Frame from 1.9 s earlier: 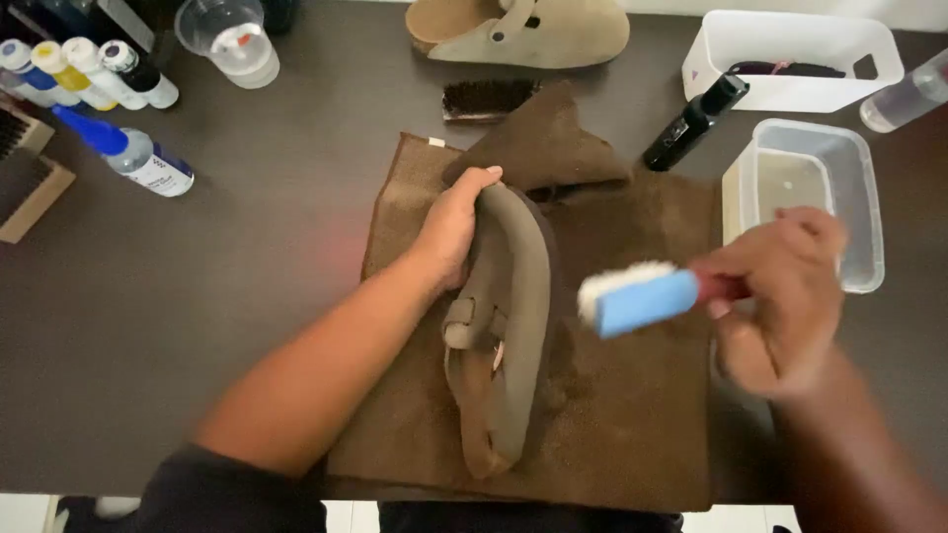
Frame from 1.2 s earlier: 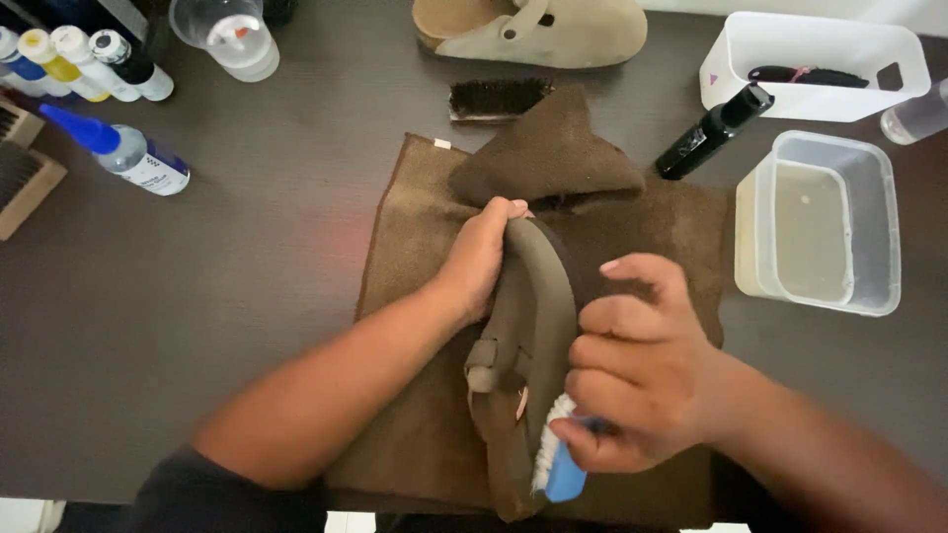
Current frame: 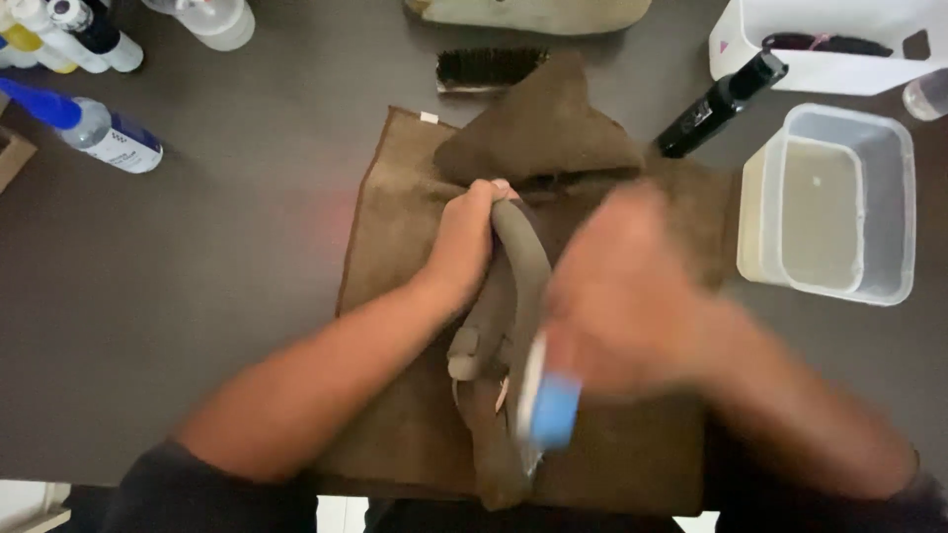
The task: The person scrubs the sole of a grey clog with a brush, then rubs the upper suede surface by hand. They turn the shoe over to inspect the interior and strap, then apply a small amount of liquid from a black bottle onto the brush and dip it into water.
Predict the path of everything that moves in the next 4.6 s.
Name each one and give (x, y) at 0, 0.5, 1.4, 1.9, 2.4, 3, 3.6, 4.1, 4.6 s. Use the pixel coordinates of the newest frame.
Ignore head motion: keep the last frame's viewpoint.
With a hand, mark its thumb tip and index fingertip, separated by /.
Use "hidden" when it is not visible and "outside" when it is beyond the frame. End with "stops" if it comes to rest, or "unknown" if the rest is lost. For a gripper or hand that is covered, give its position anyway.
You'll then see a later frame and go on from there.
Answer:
blue and red scrub brush with white bristles: (555, 388) (521, 516) (522, 413) (531, 492) (541, 368) (570, 304) (543, 404) (528, 370) (546, 493)
left hand: (495, 190)/(508, 213) (496, 194)/(505, 222) (491, 190)/(499, 218) (495, 195)/(486, 227) (494, 188)/(494, 217) (502, 190)/(517, 221) (498, 187)/(499, 215) (498, 188)/(504, 219) (495, 190)/(494, 213)
right hand: (557, 317)/(598, 330) (473, 478)/(519, 478) (515, 347)/(570, 351) (527, 389)/(550, 402) (562, 275)/(561, 268) (563, 227)/(595, 261) (532, 335)/(567, 353) (548, 289)/(582, 300) (511, 432)/(560, 444)

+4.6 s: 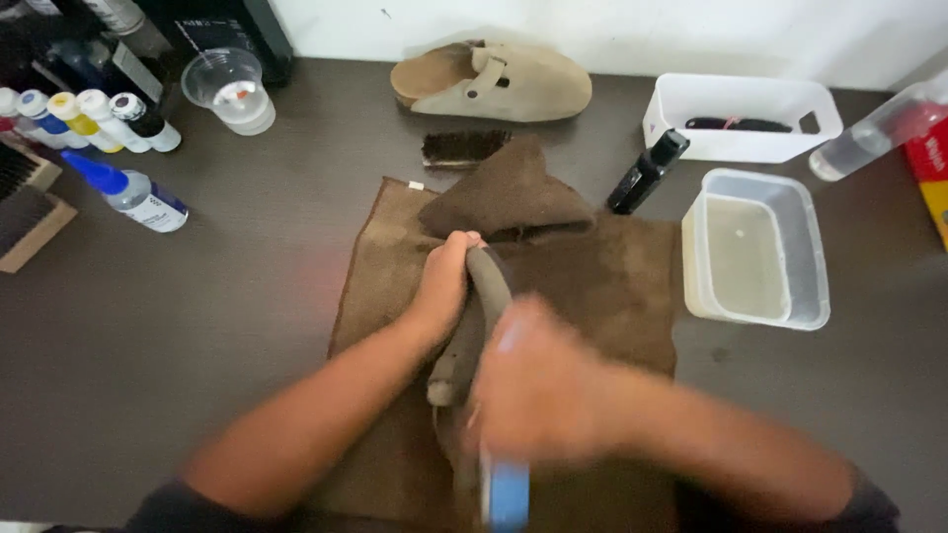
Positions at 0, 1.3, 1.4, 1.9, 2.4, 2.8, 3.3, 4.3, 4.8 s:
grey suede clog: (462, 370) (468, 364) (471, 378) (477, 386) (463, 370) (471, 378) (472, 383) (478, 386) (470, 362)
blue and red scrub brush with white bristles: (505, 477) (484, 499) (500, 407) (505, 332) (497, 499) (505, 470) (511, 369) (520, 339) (475, 401)
left hand: (470, 240)/(470, 258) (476, 239)/(488, 261) (480, 239)/(489, 262) (471, 239)/(473, 259) (472, 236)/(471, 265) (471, 235)/(473, 262) (468, 238)/(460, 261) (469, 235)/(470, 261) (473, 239)/(487, 261)
right hand: (475, 422)/(519, 437) (440, 476)/(476, 474) (465, 343)/(499, 355) (531, 260)/(528, 281) (463, 469)/(495, 469) (497, 398)/(531, 422) (525, 295)/(541, 296) (523, 272)/(556, 296) (453, 496)/(471, 505)

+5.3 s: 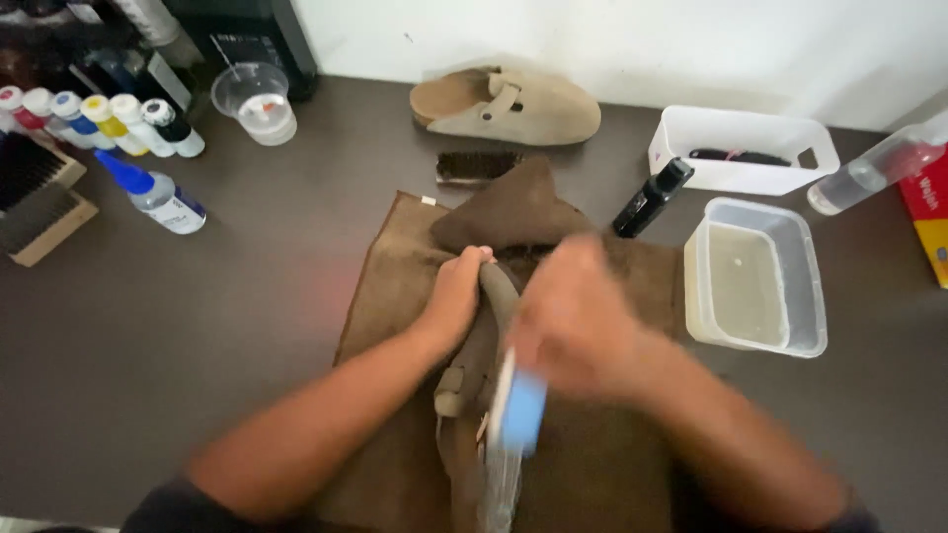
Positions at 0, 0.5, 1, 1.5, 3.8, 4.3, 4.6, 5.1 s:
grey suede clog: (478, 394) (471, 384) (469, 382) (484, 394) (479, 381) (484, 396) (471, 372) (478, 394)
blue and red scrub brush with white bristles: (521, 394) (508, 408) (513, 455) (535, 323) (492, 421) (541, 323) (500, 517) (518, 371)
right hand: (513, 323)/(542, 348) (526, 334)/(540, 357) (506, 399)/(533, 411) (544, 248)/(556, 281) (473, 465)/(507, 479) (542, 296)/(554, 309) (510, 417)/(521, 448) (532, 317)/(551, 342)

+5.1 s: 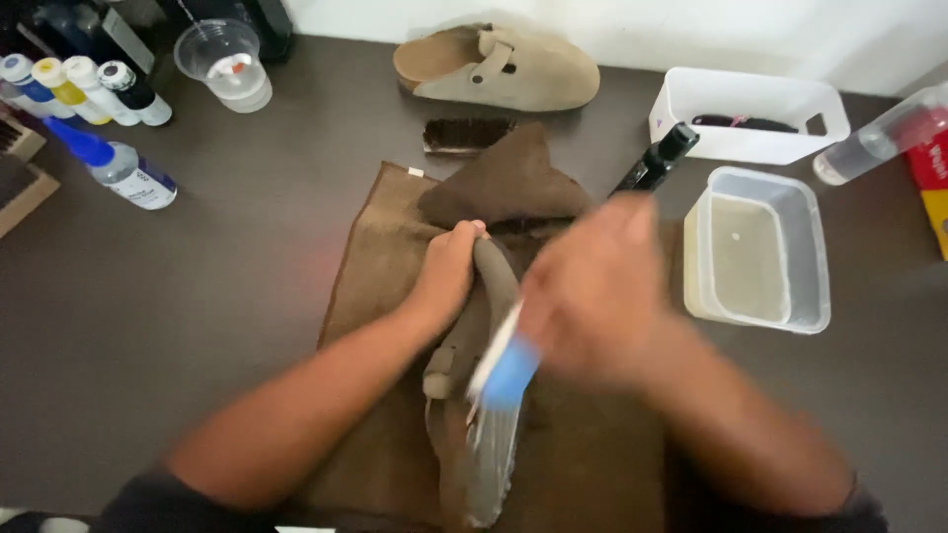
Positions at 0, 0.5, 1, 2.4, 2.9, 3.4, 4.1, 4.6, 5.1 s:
grey suede clog: (470, 378) (469, 353) (474, 378) (463, 363) (475, 378) (455, 357) (462, 374) (463, 363) (477, 378)
blue and red scrub brush with white bristles: (512, 357) (484, 391) (525, 340) (498, 499) (534, 309) (485, 485) (494, 385) (509, 487) (547, 295)
right hand: (527, 299)/(547, 326) (480, 444)/(499, 461) (541, 301)/(551, 326) (489, 430)/(514, 439) (545, 275)/(568, 299) (505, 384)/(519, 409) (543, 329)/(549, 341) (498, 421)/(529, 429) (544, 264)/(554, 276)

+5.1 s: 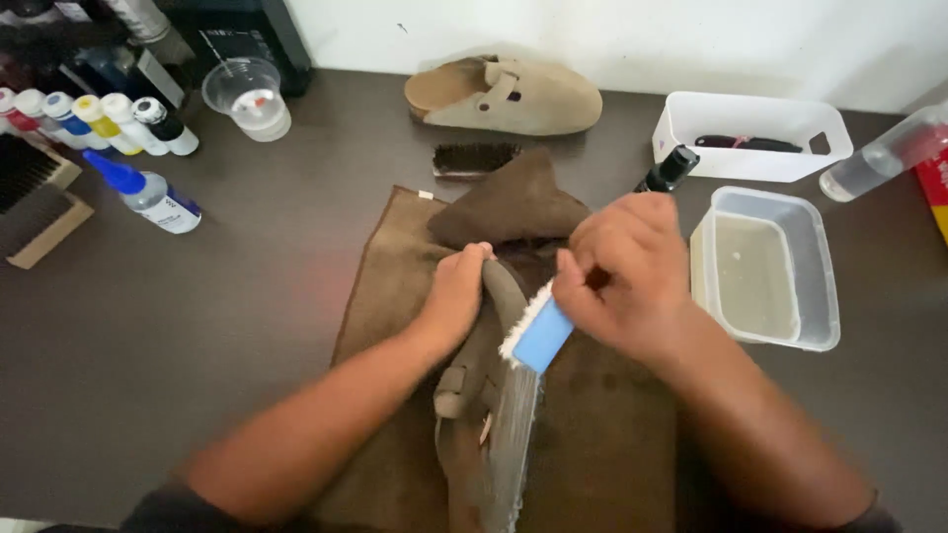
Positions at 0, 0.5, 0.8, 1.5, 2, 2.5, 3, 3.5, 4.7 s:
grey suede clog: (486, 397) (461, 369) (473, 393) (487, 398) (468, 390) (442, 350) stops
blue and red scrub brush with white bristles: (551, 315) (488, 489) (523, 362) (554, 334) (603, 387) (549, 305) (603, 296) (589, 321) (583, 334)
small folded dark brown cloth: (510, 206) (510, 206) (510, 206) (510, 206) (510, 206) (510, 206) (510, 206) (510, 206) (524, 144)
left hand: (486, 251)/(494, 278) (485, 252)/(496, 278) (483, 249)/(493, 276) (482, 250)/(478, 276) (467, 244)/(486, 263) (431, 205)/(448, 219) (427, 210)/(444, 217) (432, 208)/(445, 218) (428, 213)/(439, 225)
right hand: (548, 286)/(557, 297) (514, 390)/(515, 407) (545, 324)/(556, 356) (554, 310)/(573, 331) (613, 328)/(634, 337) (583, 308)/(588, 296) (622, 318)/(628, 306) (602, 344)/(604, 333) (551, 181)/(557, 135)

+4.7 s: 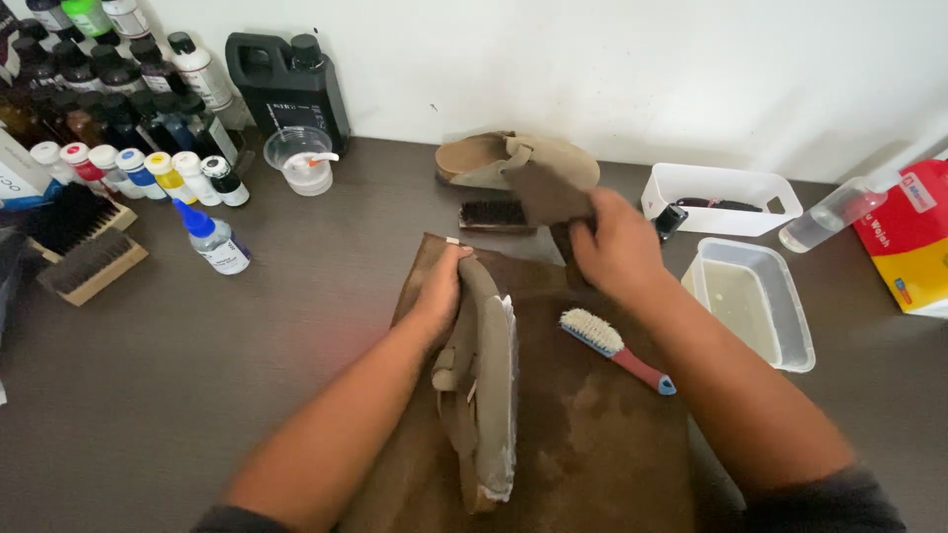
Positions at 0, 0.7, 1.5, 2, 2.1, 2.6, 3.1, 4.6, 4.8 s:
grey suede clog: (478, 379) (480, 393) (474, 374) (476, 380) (478, 380) (478, 388) (484, 409) (481, 396) (474, 361)
small folded dark brown cloth: (552, 200) (477, 309) (495, 485) (544, 519) (552, 519) (529, 287) (504, 345) (508, 337) (501, 401)
right hand: (576, 230)/(579, 193) (523, 340)/(476, 303) (536, 532)/(492, 507) outside outside/(560, 525) (588, 317)/(537, 264) (553, 383)/(498, 358) (554, 373)/(503, 344) (551, 439)/(497, 407)

